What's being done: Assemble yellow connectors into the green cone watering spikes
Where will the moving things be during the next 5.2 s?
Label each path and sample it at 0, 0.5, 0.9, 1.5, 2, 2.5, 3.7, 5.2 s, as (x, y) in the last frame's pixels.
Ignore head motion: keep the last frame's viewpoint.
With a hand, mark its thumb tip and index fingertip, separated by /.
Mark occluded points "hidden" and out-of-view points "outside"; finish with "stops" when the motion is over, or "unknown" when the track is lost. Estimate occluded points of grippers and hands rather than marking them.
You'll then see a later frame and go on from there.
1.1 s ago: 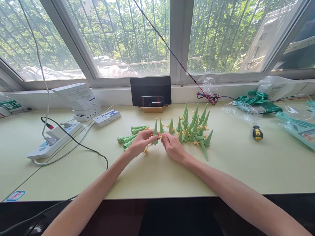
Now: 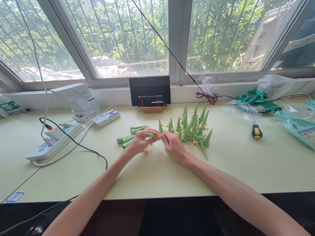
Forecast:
green cone watering spike: (152, 135) (150, 135) (149, 136) (149, 140) (149, 141) (150, 142) (153, 143) (150, 135)

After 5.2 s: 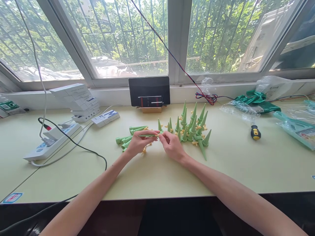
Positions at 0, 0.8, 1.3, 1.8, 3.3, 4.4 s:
green cone watering spike: (150, 136) (148, 137) (148, 136) (153, 135) (155, 139) (156, 141)
left hand: (157, 139)/(158, 135) (156, 140)/(157, 136) (157, 138)/(158, 135) (159, 140)/(160, 137) (160, 144)/(160, 143) (157, 136)/(157, 136)

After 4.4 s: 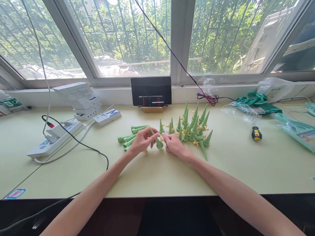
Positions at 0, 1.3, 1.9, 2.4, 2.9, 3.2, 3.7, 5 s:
green cone watering spike: (157, 140) (159, 144) (159, 147) hidden hidden hidden hidden (164, 144)
green cone watering spike: hidden hidden hidden hidden hidden hidden (130, 150) (138, 148)
left hand: (159, 135)/(159, 135) (159, 135)/(157, 133) (160, 136)/(158, 133) (161, 136)/(159, 133) (146, 126)/(146, 130) (144, 131)/(142, 136) (140, 137)/(138, 141) (147, 135)/(143, 138)
right hand: (162, 134)/(169, 142) (162, 137)/(166, 144) (159, 140)/(161, 148) (157, 143)/(158, 152) (155, 147)/(153, 151) (154, 150)/(152, 149) (156, 147)/(154, 148) (159, 146)/(156, 140)

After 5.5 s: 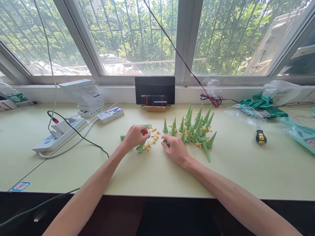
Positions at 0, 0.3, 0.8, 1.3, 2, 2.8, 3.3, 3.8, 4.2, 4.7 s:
green cone watering spike: (141, 146) (141, 145) (146, 141) (153, 142) (155, 140) (159, 138) (149, 128) (169, 103) (150, 113) (150, 126)
left hand: (150, 133)/(146, 137) (149, 132)/(146, 136) (152, 127)/(151, 131) (157, 129)/(155, 133) (156, 127)/(154, 132) (159, 135)/(160, 138) (148, 126)/(148, 130) (169, 101)/(169, 106) (151, 111)/(151, 114) (149, 122)/(150, 126)
right hand: (163, 143)/(160, 139) (165, 141)/(161, 139) (160, 144)/(162, 151) (162, 144)/(160, 148) (154, 150)/(156, 145) (158, 147)/(157, 144) (162, 144)/(163, 152) (158, 151)/(164, 160) (160, 147)/(163, 156) (158, 148)/(162, 157)

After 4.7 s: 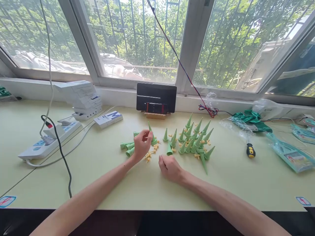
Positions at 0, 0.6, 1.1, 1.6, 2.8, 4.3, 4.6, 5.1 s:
yellow connector valve: hidden hidden hidden hidden (156, 150) (156, 150) (157, 147) (161, 143)
right hand: (160, 158)/(163, 167) (158, 151)/(160, 162) (159, 150)/(157, 146) (156, 156)/(150, 150) (158, 159)/(150, 158) (157, 153)/(155, 156) (160, 151)/(157, 151) (165, 146)/(162, 146)

